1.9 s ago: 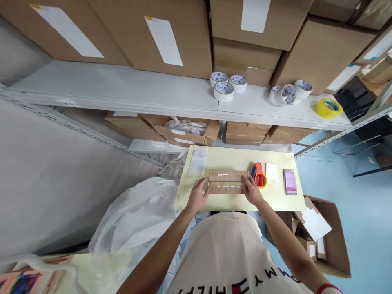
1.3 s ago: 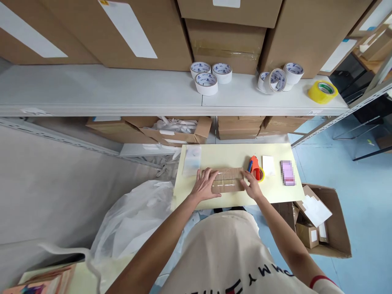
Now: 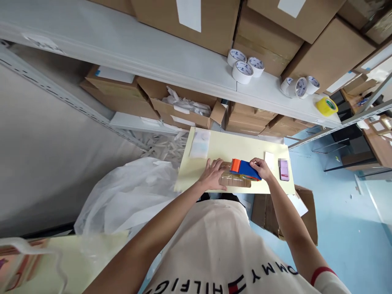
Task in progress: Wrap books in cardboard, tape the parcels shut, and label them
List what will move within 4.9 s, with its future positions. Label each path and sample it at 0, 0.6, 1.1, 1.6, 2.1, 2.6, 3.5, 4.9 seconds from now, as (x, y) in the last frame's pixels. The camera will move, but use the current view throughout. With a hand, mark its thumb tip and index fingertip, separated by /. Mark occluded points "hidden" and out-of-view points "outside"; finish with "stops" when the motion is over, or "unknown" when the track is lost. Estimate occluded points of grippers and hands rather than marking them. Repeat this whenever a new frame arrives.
small cardboard box: (234, 177) (230, 177) (230, 177) (230, 177) (231, 178) (239, 176) (237, 170) (234, 172)
orange and blue tape dispenser: (245, 170) (247, 173) (259, 172) (255, 175) (256, 176) (255, 173) (261, 171) (260, 167)
left hand: (226, 190)/(229, 168) (234, 165)/(234, 169) (208, 164)/(205, 170) (209, 171)/(209, 173) (218, 177)/(212, 164) (228, 188)/(234, 162) (250, 182)/(249, 163) unknown
right hand: (249, 163)/(250, 167) (252, 166)/(252, 168) (259, 168)/(261, 169) (256, 170)/(259, 172) (258, 170)/(260, 173) (257, 169)/(258, 171) (263, 171)/(266, 172) (246, 185)/(248, 167)

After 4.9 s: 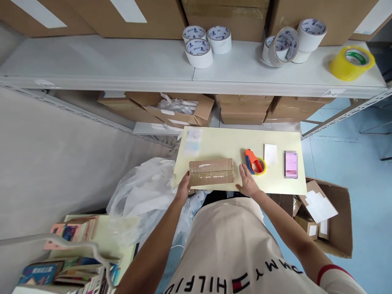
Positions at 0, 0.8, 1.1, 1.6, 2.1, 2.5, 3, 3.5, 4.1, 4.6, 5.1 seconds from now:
small cardboard box: (211, 173) (213, 168) (216, 169) (217, 169) (216, 172) (218, 171) (222, 160) (226, 161) (219, 166) (213, 161) (213, 160)
white wrapped packet: (193, 142) (193, 142) (193, 142) (193, 142) (193, 142) (193, 142) (193, 142) (193, 142) (192, 141) (186, 141) (207, 149)

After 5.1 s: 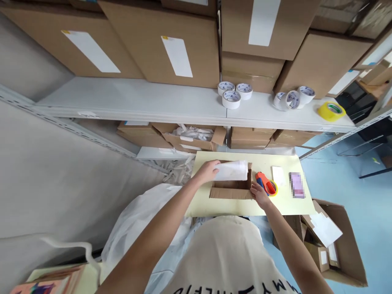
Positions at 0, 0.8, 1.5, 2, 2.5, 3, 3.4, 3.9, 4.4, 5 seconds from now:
small cardboard box: (232, 181) (231, 179) (232, 180) (235, 180) (236, 186) (236, 190) stops
orange and blue tape dispenser: (266, 184) (266, 184) (266, 184) (265, 182) (264, 178) (250, 182) (252, 178) (249, 182) (246, 184) (252, 184)
white wrapped packet: (232, 171) (229, 180) hidden hidden hidden hidden hidden hidden hidden hidden
left hand: (217, 170)/(220, 166) (207, 190)/(210, 180) (213, 186)/(211, 180) (224, 195)/(226, 171) (225, 199)/(227, 177) (226, 204)/(229, 181) (227, 200)/(227, 185) (231, 195)/(227, 178) (231, 182)/(230, 187) (215, 185)/(214, 184)

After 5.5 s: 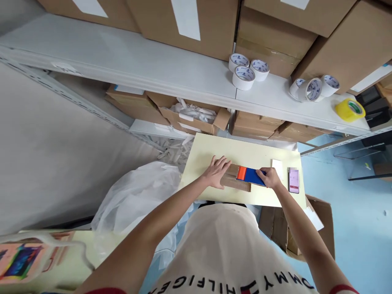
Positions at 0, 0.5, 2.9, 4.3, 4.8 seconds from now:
small cardboard box: (233, 177) (234, 175) (223, 174) (242, 171) (254, 168)
orange and blue tape dispenser: (251, 176) (264, 180) (266, 185) (265, 182) (276, 187)
left hand: (223, 190)/(232, 163) (222, 185)/(229, 165) (205, 168)/(207, 167) (245, 170)/(245, 167) (276, 178)/(268, 180)
right hand: (256, 169)/(261, 178) (268, 174)/(271, 183) (236, 181)/(240, 168) (254, 189)/(258, 184) (275, 195)/(268, 194)

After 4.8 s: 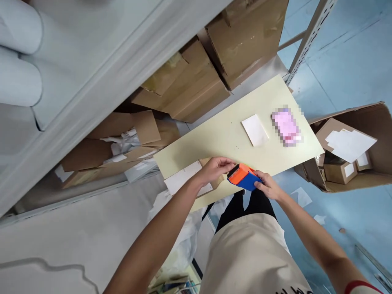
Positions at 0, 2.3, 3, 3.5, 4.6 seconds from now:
small cardboard box: (191, 182) (194, 180) (194, 178) (187, 171) (197, 167)
orange and blue tape dispenser: (245, 177) (209, 162) (231, 203) (218, 164) (214, 159)
left hand: (237, 167)/(237, 166) (195, 161)/(198, 152) (192, 158)/(193, 151) (199, 162)/(191, 148) (194, 158)/(184, 142)
right hand: (254, 182)/(249, 180) (214, 168)/(209, 148) (244, 211)/(233, 188) (225, 164)/(216, 148) (222, 159)/(211, 148)

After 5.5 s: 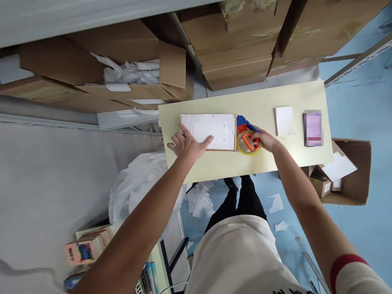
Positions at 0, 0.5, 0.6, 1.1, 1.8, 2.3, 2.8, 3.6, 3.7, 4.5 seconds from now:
small cardboard box: (209, 132) (210, 133) (209, 133) (210, 132) (209, 134) (209, 134) (209, 134) (208, 133) (208, 136) (217, 152)
orange and blue tape dispenser: (247, 136) (249, 140) (253, 155) (227, 168) (193, 216) hidden outside outside stops
left hand: (210, 134)/(181, 120) (226, 139)/(215, 114) (226, 139)/(215, 114) (211, 142)/(199, 117) (185, 224)/(192, 195) unknown
right hand: (251, 138)/(245, 126) (253, 149)/(248, 132) (256, 161)/(251, 143) (233, 179)/(232, 155) (203, 227)/(199, 224) (251, 73)/(258, 21) outside (233, 155)/(231, 139) (232, 155)/(231, 140) (239, 169)/(237, 147)

